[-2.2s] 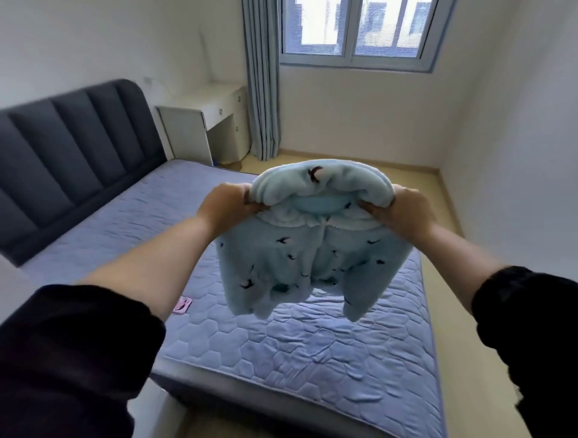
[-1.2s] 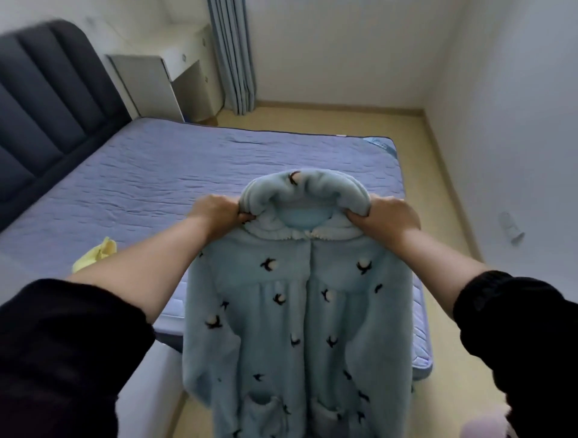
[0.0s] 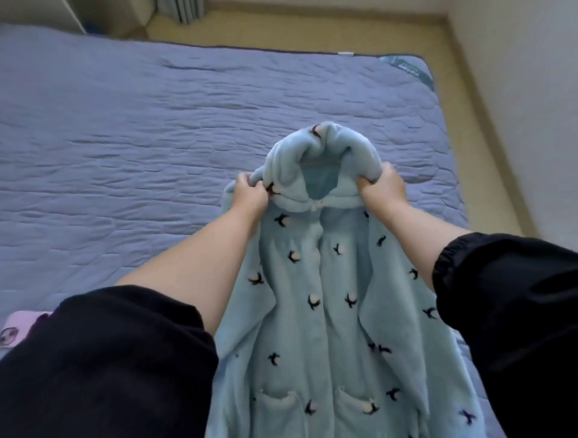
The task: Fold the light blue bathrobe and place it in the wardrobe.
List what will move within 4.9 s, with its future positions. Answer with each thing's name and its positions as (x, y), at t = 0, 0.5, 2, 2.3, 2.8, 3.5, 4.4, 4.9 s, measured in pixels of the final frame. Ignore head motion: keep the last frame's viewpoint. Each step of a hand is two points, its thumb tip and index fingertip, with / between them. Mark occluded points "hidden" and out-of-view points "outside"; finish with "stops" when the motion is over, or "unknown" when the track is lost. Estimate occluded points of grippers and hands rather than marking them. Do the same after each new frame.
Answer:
light blue fleece bathrobe: (323, 298) (310, 316) (312, 320) (312, 319) (316, 317) (310, 322) (305, 305) (322, 311)
left hand: (262, 180)/(256, 175) (216, 362)/(200, 344) (258, 339)/(259, 340) (275, 362)/(272, 352) (222, 373)/(206, 359) (245, 361)/(245, 346) (359, 397)/(351, 360) (395, 388)/(388, 379)
right hand: (358, 175)/(370, 171) (291, 352)/(300, 326) (343, 307)/(342, 321) (319, 310)/(346, 305) (363, 357)/(357, 356) (360, 356)/(354, 338) (433, 403)/(446, 404) (489, 328)/(513, 341)

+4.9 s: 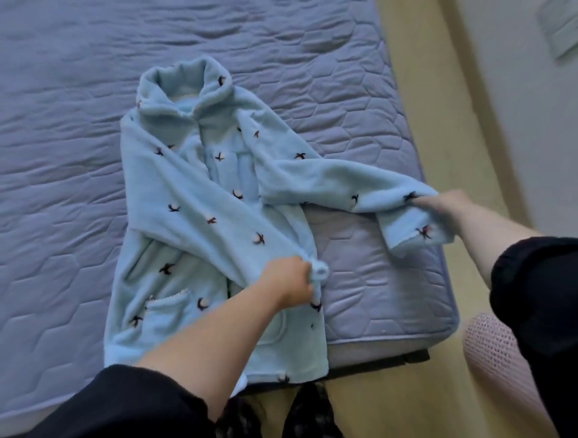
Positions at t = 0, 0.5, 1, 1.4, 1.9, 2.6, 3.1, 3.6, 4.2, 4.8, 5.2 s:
light blue fleece bathrobe: (221, 226) (215, 234) (204, 242) (194, 244) (194, 239) (197, 239) (207, 229) (213, 235) (208, 231) (202, 237) (202, 235)
left hand: (306, 281)/(301, 275) (254, 218)/(270, 226) (202, 284)/(184, 276) (170, 310)/(184, 302) (157, 319)/(161, 327) (135, 266)/(140, 252) (99, 234)/(106, 240) (163, 246)/(165, 223) (270, 287)/(266, 255) (241, 248)/(230, 220) (246, 247)/(240, 219)
right hand: (405, 199)/(432, 206) (309, 175)/(306, 156) (253, 276)/(255, 278) (227, 263)/(223, 286) (202, 324)/(205, 334) (216, 254)/(217, 243) (178, 232)/(178, 209) (230, 218)/(241, 196) (317, 221)/(320, 229) (277, 209)/(275, 218) (289, 180)/(291, 180)

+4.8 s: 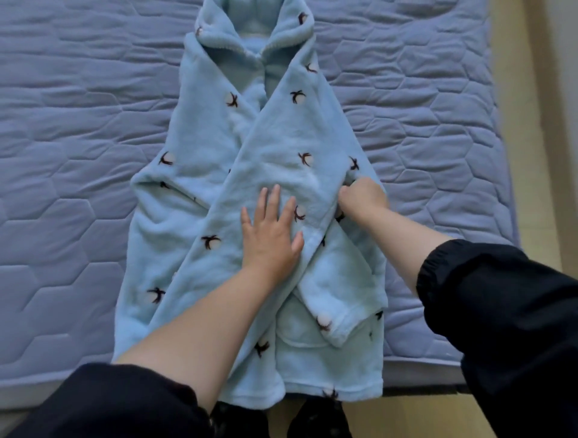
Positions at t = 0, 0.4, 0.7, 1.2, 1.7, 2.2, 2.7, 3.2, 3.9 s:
light blue fleece bathrobe: (255, 208) (255, 205) (255, 210) (261, 209) (260, 214) (262, 215) (263, 216) (266, 218) (263, 208)
left hand: (299, 229)/(290, 194) (304, 229)/(302, 195) (341, 295)/(340, 274) (275, 282)/(254, 249) (283, 276)/(285, 284) (327, 353)/(312, 322) (340, 330)/(329, 326) (314, 337)/(307, 336) (294, 296)/(295, 295)
right hand: (347, 190)/(342, 200) (367, 158)/(367, 159) (371, 238)/(362, 243) (373, 284)/(364, 288) (368, 312)/(362, 319) (363, 321)/(356, 300) (347, 322)/(370, 311) (382, 303)/(393, 314) (365, 282)/(367, 287)

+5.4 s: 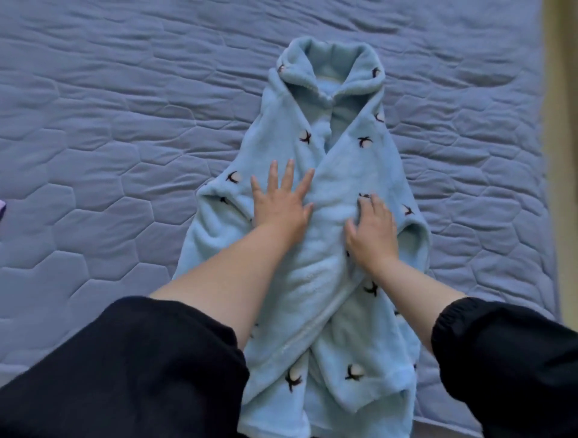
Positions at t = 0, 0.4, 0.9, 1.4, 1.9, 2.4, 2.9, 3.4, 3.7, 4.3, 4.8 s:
light blue fleece bathrobe: (312, 244) (311, 220) (322, 207) (315, 280) (314, 288) (312, 285) (314, 283) (325, 206) (318, 261) (311, 268) (308, 270)
left hand: (311, 198)/(309, 163) (336, 189)/(329, 160) (327, 182)/(324, 161) (234, 154)/(267, 172) (279, 221)/(283, 165) (296, 203)/(325, 149) (281, 180)/(284, 171) (250, 115)/(270, 105) (245, 327)/(258, 301) (297, 245)/(298, 212) (229, 244)/(181, 222)
right hand: (349, 217)/(361, 201) (361, 117)/(380, 120) (359, 102)/(362, 93) (383, 249)/(373, 245) (381, 225)/(379, 225) (340, 212)/(338, 184) (373, 208)/(376, 196) (429, 124)/(418, 116) (381, 301)/(375, 291) (329, 252)/(336, 219) (378, 264)/(414, 262)

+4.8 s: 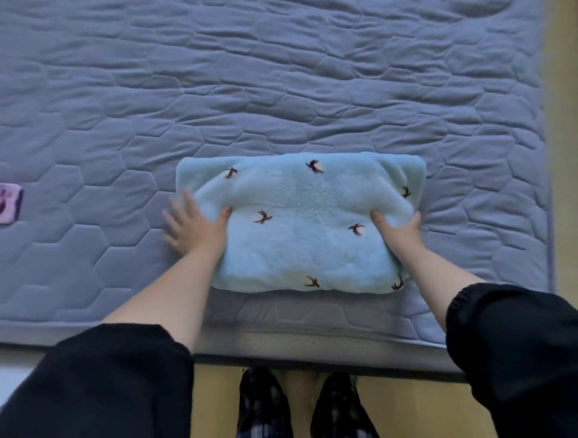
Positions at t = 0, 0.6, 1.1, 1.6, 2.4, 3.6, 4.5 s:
light blue fleece bathrobe: (305, 223) (298, 233) (129, 319) hidden hidden hidden hidden
left hand: (228, 207)/(181, 190) (213, 226)/(210, 227) outside unknown
right hand: (372, 211)/(408, 208) (380, 216)/(374, 220) (350, 155)/(327, 165) unknown

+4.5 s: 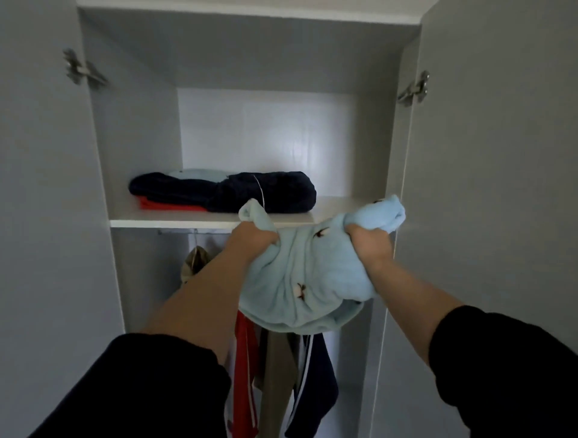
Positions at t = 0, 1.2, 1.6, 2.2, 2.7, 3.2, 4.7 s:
light blue fleece bathrobe: (307, 271) (266, 170) (304, 153) (338, 175) (329, 182) (325, 181) (345, 179)
left hand: (274, 236)/(260, 231) (211, 146)/(215, 150) (258, 125)/(261, 131) (317, 153)/(311, 160) (320, 178)/(315, 181) (310, 181)/(306, 172) (329, 162)/(330, 161)

